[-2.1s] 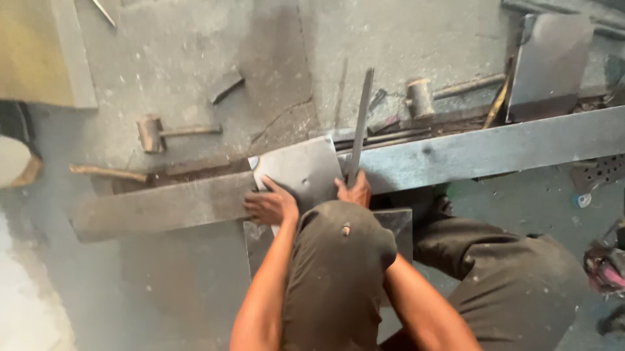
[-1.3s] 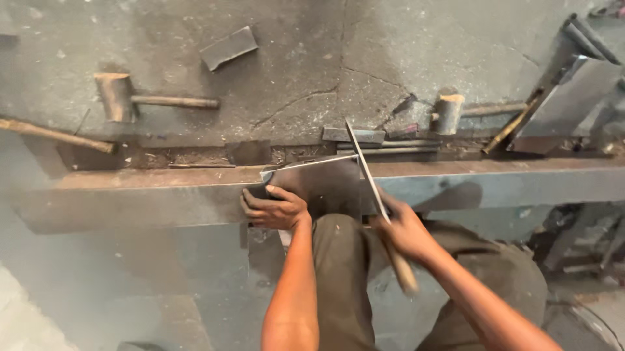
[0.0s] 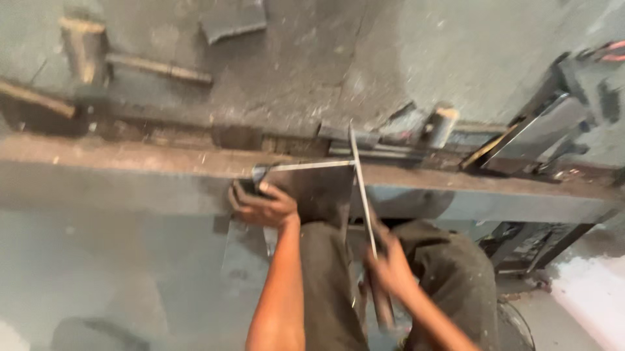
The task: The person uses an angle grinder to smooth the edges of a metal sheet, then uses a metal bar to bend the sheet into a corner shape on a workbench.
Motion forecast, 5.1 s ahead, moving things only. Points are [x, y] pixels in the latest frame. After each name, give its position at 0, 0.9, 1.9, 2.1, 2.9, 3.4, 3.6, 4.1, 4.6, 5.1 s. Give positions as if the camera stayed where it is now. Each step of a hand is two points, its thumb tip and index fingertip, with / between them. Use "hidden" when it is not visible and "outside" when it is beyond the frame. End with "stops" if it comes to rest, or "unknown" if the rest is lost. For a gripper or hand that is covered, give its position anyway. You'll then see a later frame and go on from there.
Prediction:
square steel plate with welded corners: [309, 200] [307, 208] [321, 226] [325, 222] [308, 223] [306, 219] [304, 219] [308, 217] [319, 212] [321, 215]
long metal file with wooden handle: [369, 224] [350, 199] [424, 269] [381, 199] [440, 226] [415, 210] [406, 206] [383, 245] [376, 164] [403, 191]
left hand: [261, 186]/[234, 187] [258, 191]/[234, 193] [298, 207]/[272, 216] [301, 203]/[274, 214] [289, 198]/[266, 208] [287, 200]/[267, 207] [287, 200]/[267, 207] [287, 198]/[266, 206] stops
right hand: [366, 253]/[365, 214] [348, 218]/[355, 186] [420, 285]/[412, 240] [381, 221]/[378, 209] [437, 236]/[409, 198] [411, 220]/[387, 185] [421, 223]/[394, 191] [391, 260]/[377, 224] [377, 205]/[376, 186] [400, 209]/[403, 167]

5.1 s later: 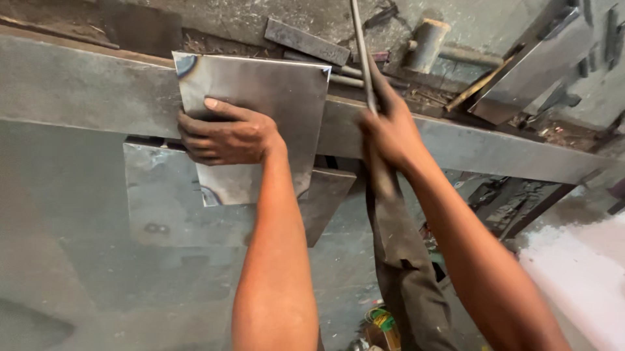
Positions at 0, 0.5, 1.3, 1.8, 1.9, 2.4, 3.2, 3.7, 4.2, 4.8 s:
square steel plate with welded corners: [256, 132] [251, 128] [252, 122] [257, 165] [260, 159] [256, 156] [247, 152] [246, 146] [252, 139] [246, 154]
long metal file with wooden handle: [371, 98] [321, 128] [341, 67] [398, 156] [390, 164] [326, 87] [324, 93] [334, 195] [336, 95] [341, 62]
left hand: [206, 96]/[177, 111] [204, 95]/[174, 110] [207, 97]/[175, 112] [278, 119]/[252, 99] [288, 113]/[262, 89] [260, 102]/[207, 93] [256, 98]/[207, 89] [252, 95]/[204, 85] [250, 96]/[204, 87] [244, 96]/[200, 86]
right hand: [367, 124]/[374, 62] [310, 129]/[334, 71] [343, 96]/[351, 66] [395, 185]/[399, 136] [388, 192]/[384, 140] [340, 132]/[323, 87] [333, 136]/[324, 93] [324, 183]/[319, 119] [337, 127]/[322, 75] [345, 83]/[317, 19]

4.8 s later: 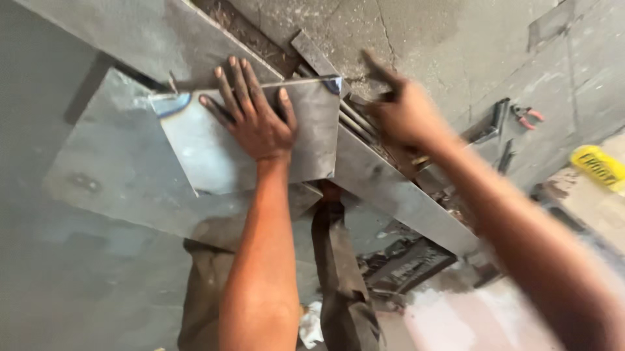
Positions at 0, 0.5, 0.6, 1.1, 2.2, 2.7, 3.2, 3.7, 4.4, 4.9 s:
square steel plate with welded corners: [254, 137] [249, 135] [247, 136] [248, 129] [252, 127] [258, 126] [256, 126] [255, 125] [272, 120] [277, 116]
long metal file with wooden handle: [379, 93] [364, 93] [397, 118] [458, 135] [348, 77] [343, 161] [461, 95] [452, 109] [380, 128] [352, 121]
left hand: [278, 83]/[241, 55] [277, 78]/[244, 52] [277, 78]/[243, 53] [281, 77]/[248, 51] [282, 70]/[253, 44] [276, 71]/[251, 43] [278, 71]/[254, 43] [279, 70]/[256, 39] [281, 74]/[264, 44] [283, 71]/[270, 44]
right hand: [377, 110]/[373, 52] [368, 115]/[341, 73] [413, 137]/[372, 92] [459, 151]/[410, 104] [355, 125]/[354, 95] [359, 172]/[346, 126] [455, 110]/[407, 68] [448, 121]/[399, 77] [375, 161]/[383, 113] [329, 141]/[370, 98]

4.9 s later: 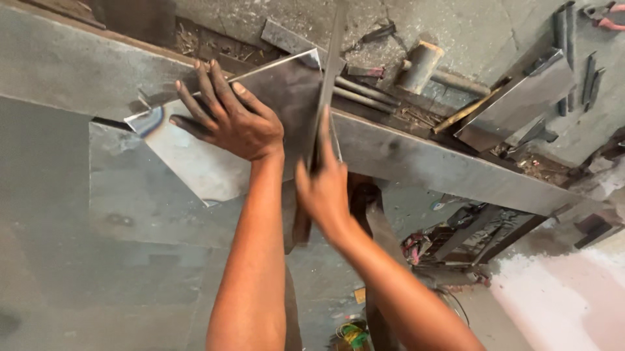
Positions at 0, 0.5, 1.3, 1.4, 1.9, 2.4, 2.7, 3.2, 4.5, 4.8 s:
square steel plate with welded corners: [246, 133] [246, 153] [249, 162] [260, 164] [257, 164] [243, 158] [238, 162] [241, 157] stops
long metal file with wooden handle: [321, 117] [416, 104] [329, 148] [354, 149] [362, 192] [308, 117] [315, 118] [357, 201] [314, 104] [315, 121]
left hand: [235, 85]/[215, 62] [252, 102]/[233, 78] [225, 170]/[188, 180] [222, 155]/[179, 171] [223, 117]/[178, 148] [217, 116]/[173, 146] [215, 117]/[171, 148] stops
right hand: [303, 146]/[334, 87] [388, 111]/[423, 81] [324, 184]/[337, 163] [342, 192]/[352, 170] [352, 204]/[346, 148] [319, 187]/[315, 133] [321, 165]/[317, 143] [331, 190]/[324, 142] [310, 149]/[308, 115] [309, 149]/[310, 103]

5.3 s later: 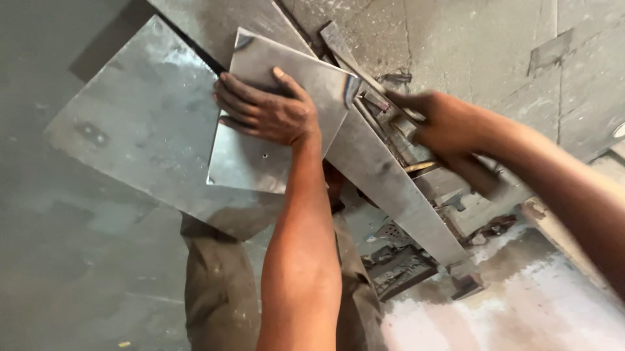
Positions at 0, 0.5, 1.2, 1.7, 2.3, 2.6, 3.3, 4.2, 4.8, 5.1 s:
square steel plate with welded corners: [277, 119] [273, 117] [290, 114] [290, 114] [284, 117] [284, 112] [288, 113] [279, 111] [293, 129] [285, 128]
long metal file with wooden handle: [415, 119] [368, 88] [368, 101] [399, 80] [446, 134] [376, 101] [381, 169] [419, 169] [383, 169] [379, 184]
left hand: [273, 69]/[222, 77] [272, 68]/[221, 73] [281, 65]/[229, 70] [283, 66]/[231, 68] [278, 63]/[226, 64] [279, 64]/[229, 64] [281, 64]/[230, 62] [280, 57]/[233, 47] [332, 96]/[300, 58] [323, 94]/[296, 58]
right hand: [408, 135]/[391, 96] [373, 126]/[370, 80] [352, 132]/[369, 91] [386, 88]/[400, 44] [440, 150]/[412, 107] [386, 133]/[378, 105] [369, 184]/[381, 138] [397, 165]/[448, 153] [380, 190]/[394, 171] [373, 201]/[383, 167]

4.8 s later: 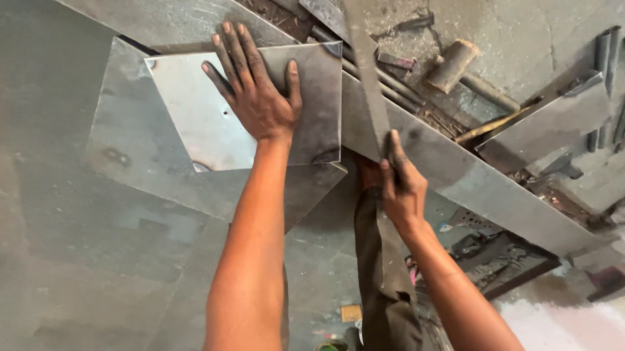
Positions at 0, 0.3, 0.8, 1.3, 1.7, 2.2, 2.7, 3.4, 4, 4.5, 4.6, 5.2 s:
square steel plate with welded corners: [256, 107] [246, 109] [243, 99] [241, 96] [243, 101] [242, 100] [245, 96] [246, 99] [250, 101] [248, 97] [254, 96] [256, 98]
long metal file with wooden handle: [383, 132] [372, 151] [371, 171] [348, 54] [338, 38] [331, 146] [372, 137] [376, 38] [389, 31] [447, 46] [478, 32] [346, 32]
left hand: [290, 59]/[236, 27] [280, 60]/[234, 28] [285, 56]/[244, 24] [284, 58]/[244, 30] [284, 57]/[243, 30] [282, 52]/[241, 26] [282, 50]/[240, 23] [279, 46]/[237, 20] [281, 44]/[244, 19] [280, 34]/[246, 13] [284, 37]/[251, 16] [289, 40]/[259, 21]
right hand: [385, 158]/[396, 131] [365, 172]/[377, 129] [352, 164]/[349, 106] [353, 103]/[358, 80] [329, 86]/[336, 44] [325, 145]/[335, 76] [365, 144]/[357, 83] [353, 41]/outside [396, 51]/[352, 17] [453, 78]/[399, 24] [445, 54]/[398, 13] [350, 41]/[332, 7]

